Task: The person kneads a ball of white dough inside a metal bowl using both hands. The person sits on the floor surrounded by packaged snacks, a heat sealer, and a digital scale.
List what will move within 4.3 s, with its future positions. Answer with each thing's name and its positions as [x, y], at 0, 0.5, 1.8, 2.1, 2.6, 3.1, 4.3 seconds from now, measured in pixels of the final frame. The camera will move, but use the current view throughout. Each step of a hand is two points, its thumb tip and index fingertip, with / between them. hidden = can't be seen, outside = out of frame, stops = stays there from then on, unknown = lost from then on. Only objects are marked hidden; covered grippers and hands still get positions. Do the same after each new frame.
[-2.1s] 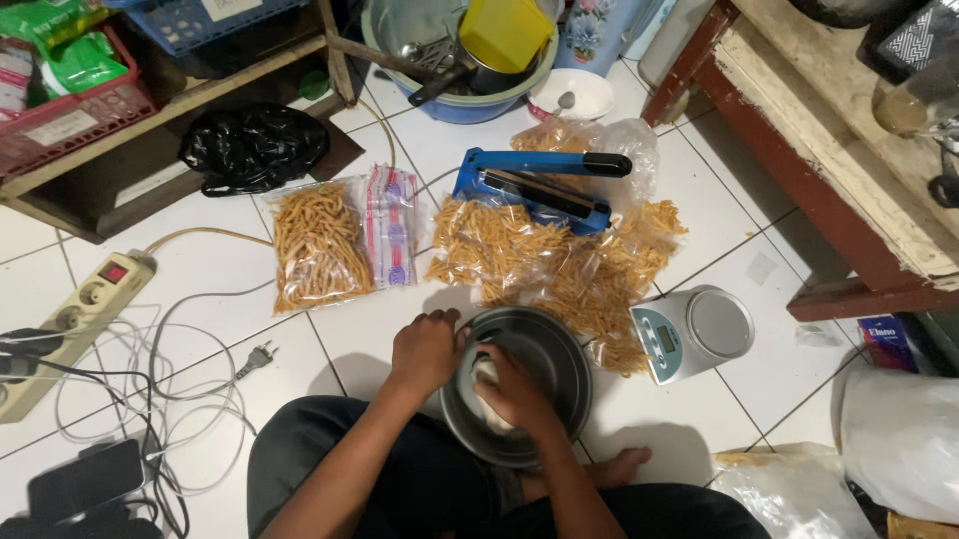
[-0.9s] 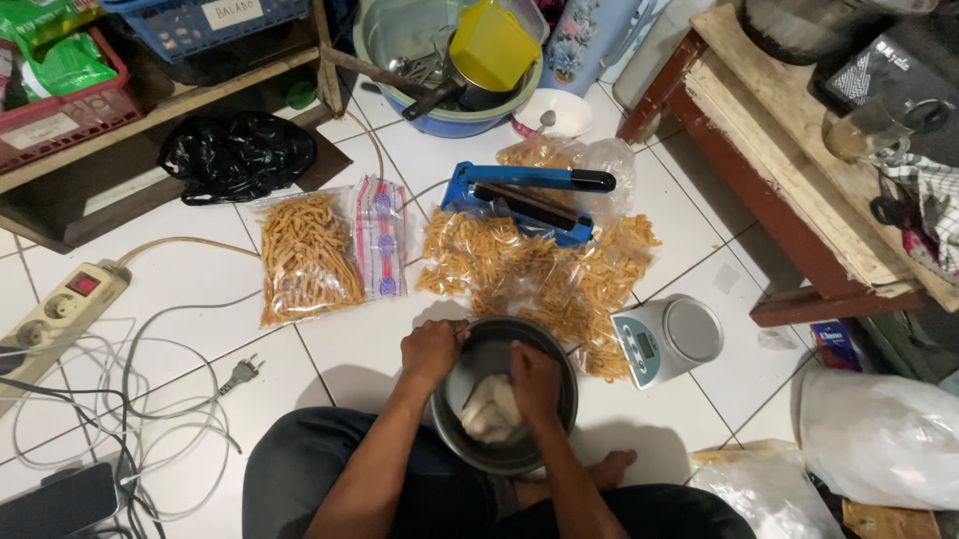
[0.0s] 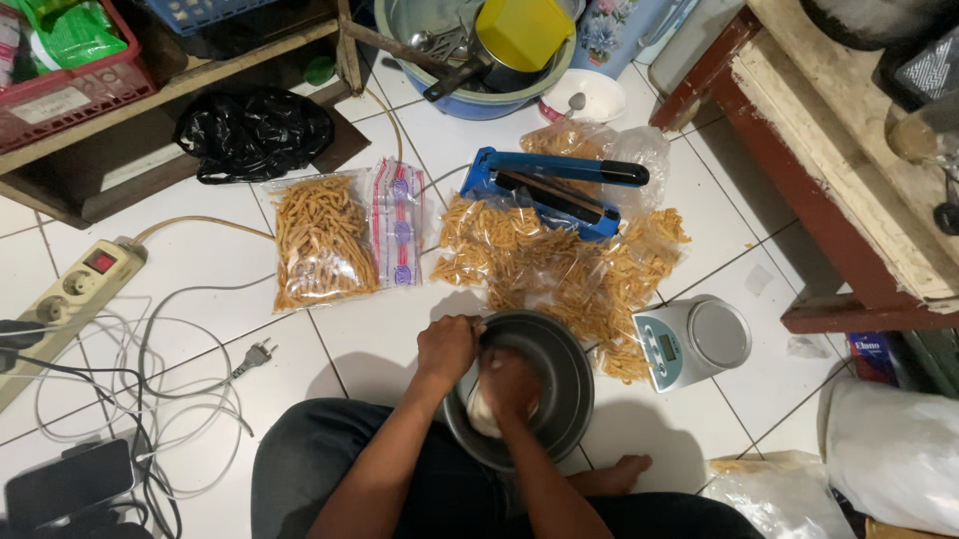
white dough ball: [485, 407] [501, 405] [494, 405] [485, 412] [473, 402] [491, 386] [483, 392]
right hand: [489, 354]/[487, 367] [530, 357]/[528, 361] [520, 348]/[508, 367] [481, 377]/[478, 370] [466, 375]/[474, 372] [510, 349]/[516, 358] [501, 356]/[502, 354]

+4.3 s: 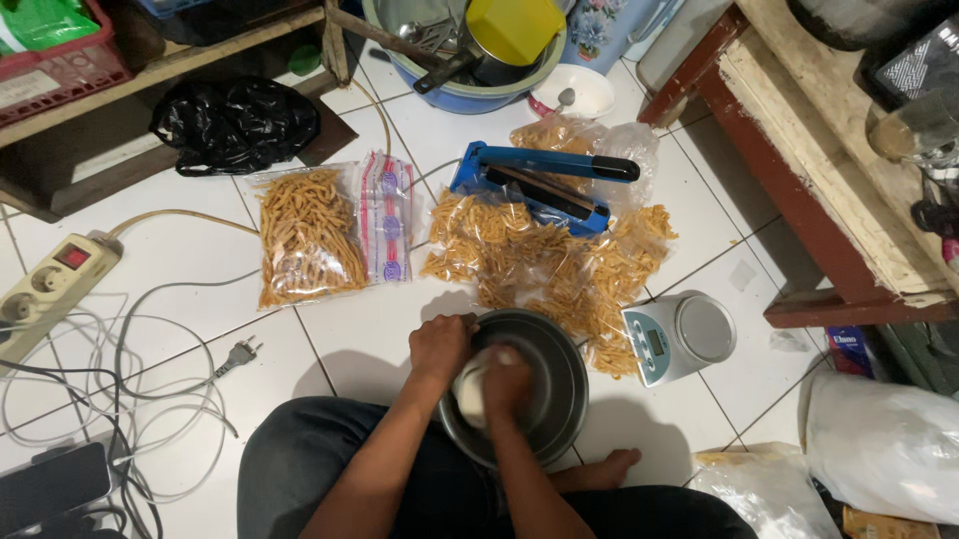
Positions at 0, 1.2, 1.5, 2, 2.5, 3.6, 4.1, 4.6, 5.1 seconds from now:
white dough ball: [475, 389] [469, 393] [474, 399] [485, 409] [462, 389] [472, 417] [466, 399] [485, 409] [465, 404]
right hand: [493, 353]/[494, 351] [460, 378]/[466, 384] [489, 357]/[481, 367] [502, 351]/[503, 349] [450, 385]/[463, 384] [455, 389]/[458, 379] [479, 357]/[474, 358] [511, 345]/[494, 371] [457, 393]/[463, 400]

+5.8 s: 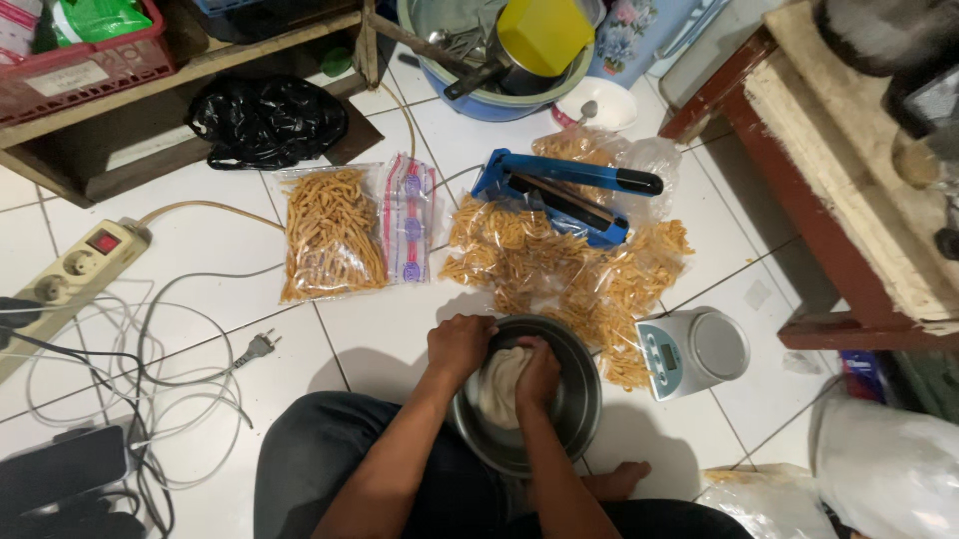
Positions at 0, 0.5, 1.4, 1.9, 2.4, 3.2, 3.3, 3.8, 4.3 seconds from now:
white dough ball: [502, 383] [484, 405] [509, 380] [501, 406] [484, 394] [501, 380] [505, 379] [494, 408] [493, 400]
left hand: [489, 328]/[494, 330] [485, 329]/[490, 329] [485, 328]/[492, 331] [486, 329]/[488, 331] [493, 329]/[493, 327] [481, 327]/[488, 328] [481, 325]/[488, 329] [480, 326]/[487, 327] [536, 352]/[520, 365]
right hand: [541, 342]/[518, 339] [471, 388]/[479, 383] [548, 334]/[540, 338] [481, 373]/[495, 359] [473, 398]/[479, 374] [545, 333]/[514, 341] [550, 334]/[520, 334] [497, 362]/[502, 362] [473, 394]/[490, 368]

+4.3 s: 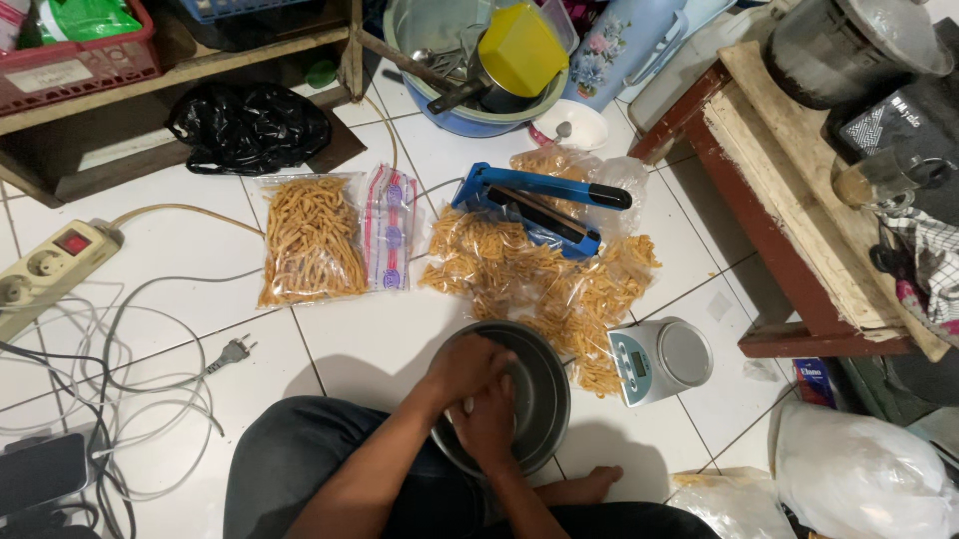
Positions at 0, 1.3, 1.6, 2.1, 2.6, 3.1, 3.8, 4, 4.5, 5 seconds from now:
left hand: [513, 357]/[497, 370] [449, 333]/[454, 336] [456, 332]/[463, 332] [452, 339]/[463, 333] [456, 335]/[468, 332] [458, 334]/[464, 340] [471, 342]/[471, 335] [470, 342]/[469, 345] [466, 334]/[472, 338] [453, 329]/[453, 331]
right hand: [451, 400]/[468, 374] [504, 351]/[503, 350] [448, 399]/[450, 386] [455, 374]/[465, 374] [485, 344]/[480, 354] [488, 362]/[489, 357] [463, 416]/[472, 406] [461, 415]/[472, 404] [481, 360]/[483, 368] [518, 342]/[502, 367]

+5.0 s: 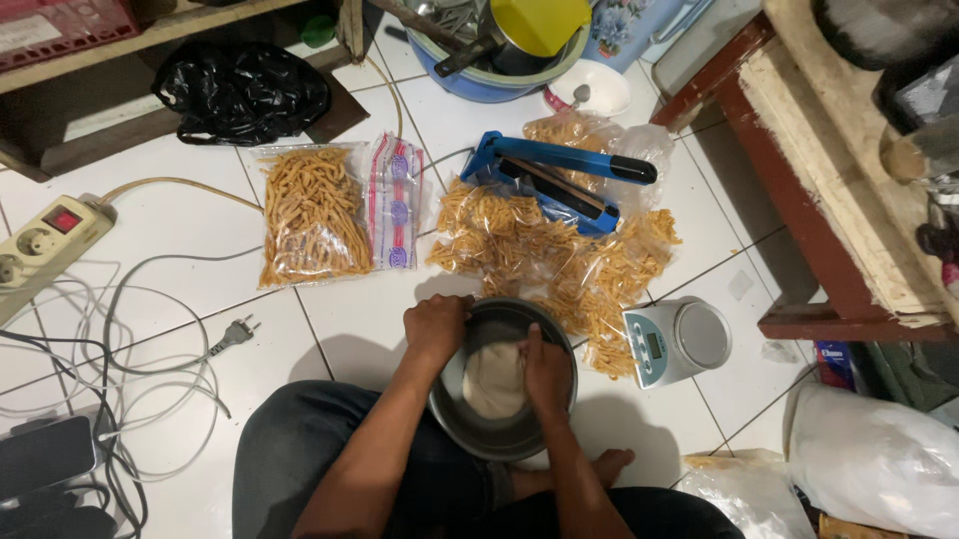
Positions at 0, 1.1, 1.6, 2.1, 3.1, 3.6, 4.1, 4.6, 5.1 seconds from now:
white dough ball: [496, 379] [501, 389] [504, 371] [479, 378] [481, 362] [496, 366] [487, 387] [488, 404] [497, 386]
left hand: [464, 313]/[464, 315] [459, 309]/[459, 311] [459, 304]/[461, 308] [469, 318]/[466, 320] [465, 324]/[469, 323] [473, 313]/[474, 312] [467, 314]/[464, 314] [466, 319]/[474, 322] [455, 333]/[476, 317]
right hand: [532, 327]/[514, 351] [499, 370]/[499, 351] [527, 347]/[517, 336] [478, 386]/[471, 353] [469, 352]/[484, 342] [486, 318]/[485, 324] [482, 341]/[499, 358] [474, 377]/[482, 392] [461, 371]/[475, 374]

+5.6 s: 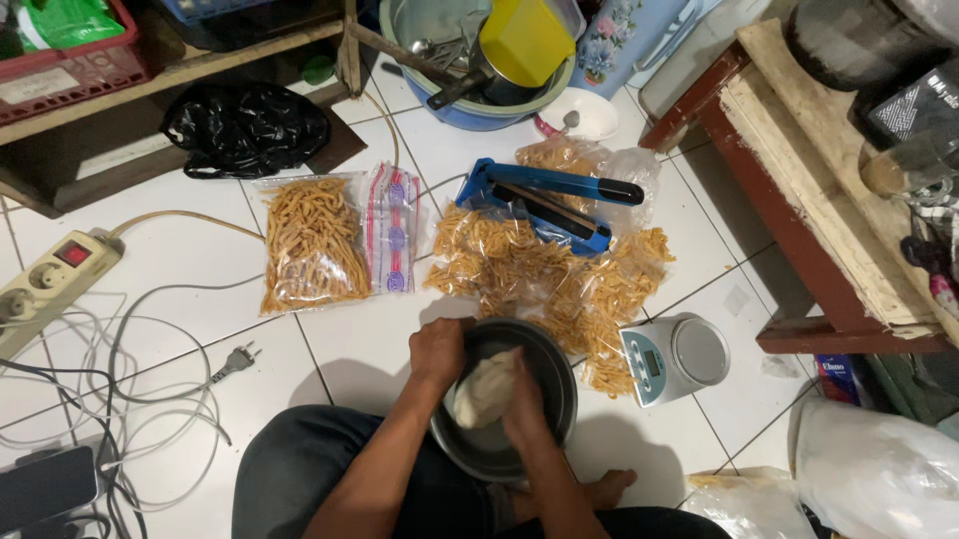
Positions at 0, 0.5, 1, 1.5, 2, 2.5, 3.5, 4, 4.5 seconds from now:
white dough ball: [485, 389] [486, 414] [476, 418] [465, 408] [470, 404] [495, 408] [499, 394] [468, 427] [470, 411]
left hand: [450, 341]/[466, 339] [452, 342]/[473, 330] [457, 342]/[468, 335] [464, 335]/[465, 342] [461, 346]/[469, 337] [458, 342]/[473, 336] [462, 330]/[467, 330] [473, 332]/[469, 338] [470, 336]/[477, 333]
right hand: [512, 349]/[494, 357] [488, 429]/[482, 393] [471, 373]/[489, 402] [453, 398]/[464, 395] [481, 363]/[481, 366] [533, 368]/[524, 386] [528, 365]/[523, 368] [455, 413]/[458, 410] [463, 372]/[473, 390]

